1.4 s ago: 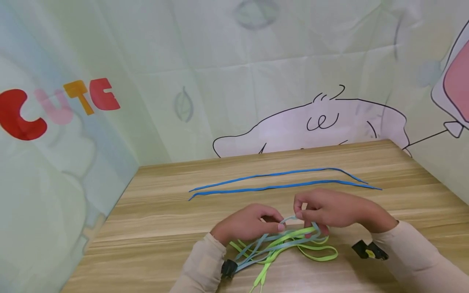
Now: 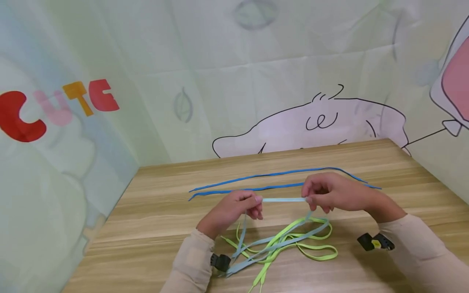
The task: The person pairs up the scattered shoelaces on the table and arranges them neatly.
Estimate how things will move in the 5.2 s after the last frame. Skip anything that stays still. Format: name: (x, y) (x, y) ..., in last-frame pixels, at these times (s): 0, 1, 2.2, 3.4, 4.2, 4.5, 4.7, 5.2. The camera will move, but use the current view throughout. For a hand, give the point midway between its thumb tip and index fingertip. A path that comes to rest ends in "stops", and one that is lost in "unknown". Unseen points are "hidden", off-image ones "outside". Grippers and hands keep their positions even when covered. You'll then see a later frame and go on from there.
light blue shoelace: (286, 199) (288, 183) (287, 174) (280, 174) (277, 177) (278, 182) (278, 183) (276, 188)
left hand: (253, 204) (235, 192) (216, 185) (208, 184) (199, 186) (199, 188) (198, 190) (196, 193)
right hand: (297, 198) (307, 177) (321, 165) (330, 159) (339, 165) (340, 169) (340, 171) (341, 175)

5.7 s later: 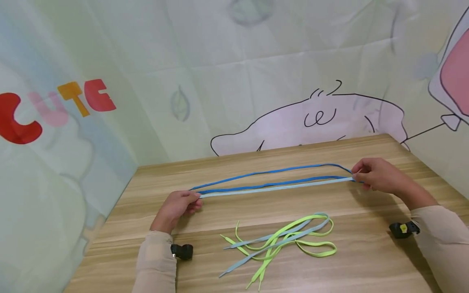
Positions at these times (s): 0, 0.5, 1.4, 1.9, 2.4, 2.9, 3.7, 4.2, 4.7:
light blue shoelace: (295, 237) (295, 237) (295, 237) (295, 237) (295, 237) (295, 237) (295, 237) (295, 237) (309, 208)
left hand: (193, 195) (192, 197) (186, 197) (183, 197) (176, 195) (168, 194) (178, 189) (190, 187) (193, 188)
right hand: (341, 175) (343, 177) (341, 177) (339, 178) (340, 177) (333, 178) (309, 200) (305, 213) (301, 205)

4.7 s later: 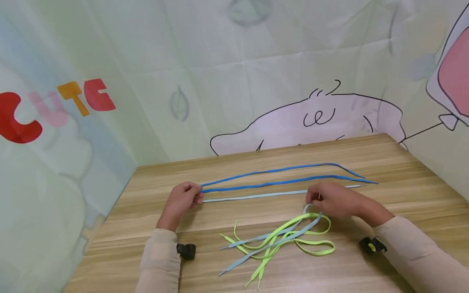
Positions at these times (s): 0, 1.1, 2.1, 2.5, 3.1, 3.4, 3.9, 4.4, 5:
light blue shoelace: (308, 207) (307, 196) (295, 191) (289, 196) (288, 196) (286, 196) stops
left hand: (193, 187) (211, 191) (260, 203) (275, 207) (273, 216) (266, 210) (259, 198) (256, 197) (252, 200)
right hand: (300, 204) (298, 194) (288, 190) (284, 196) (284, 195) (284, 193) (283, 189) (293, 198) (295, 197)

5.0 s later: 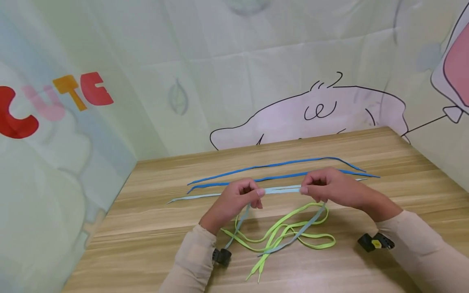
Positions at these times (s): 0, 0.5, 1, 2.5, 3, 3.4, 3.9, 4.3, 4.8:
light blue shoelace: (283, 190) (283, 185) (279, 183) (271, 178) (267, 176) (264, 174) (263, 172) stops
left hand: (252, 195) (249, 194) (236, 186) (211, 177) (202, 176) (197, 173) (193, 172) stops
right hand: (295, 192) (301, 184) (302, 183) (311, 182) (311, 181) (313, 179) (314, 177) (314, 173) (318, 169)

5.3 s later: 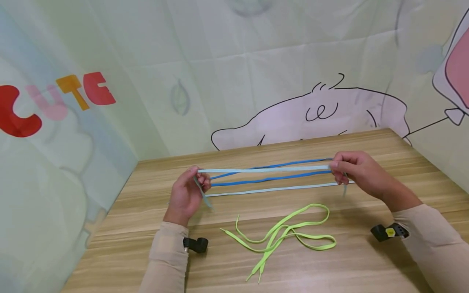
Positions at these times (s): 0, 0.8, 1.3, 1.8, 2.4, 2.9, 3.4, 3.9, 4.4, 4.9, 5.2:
light blue shoelace: (265, 170) (266, 170) (267, 174) (268, 175) (272, 180) (273, 185) (275, 189) (275, 196) stops
left hand: (189, 171) (190, 176) (190, 181) (187, 183) (190, 194) (189, 193) (186, 198) (187, 200) (184, 201) (177, 200) (175, 200)
right hand: (323, 168) (328, 167) (329, 167) (332, 168) (336, 170) (340, 173) (341, 176) (343, 178) (345, 180) (350, 180) (352, 181)

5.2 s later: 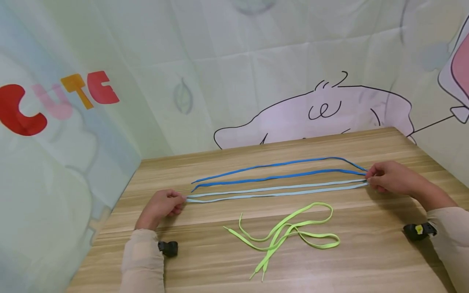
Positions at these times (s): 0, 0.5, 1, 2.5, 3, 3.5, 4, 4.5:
left hand: (178, 199) (170, 198) (170, 197) (203, 195) (219, 202) (227, 204) (227, 205) (231, 208)
right hand: (355, 180) (359, 177) (364, 176) (343, 180) (315, 188) (292, 196) (273, 210) (271, 218)

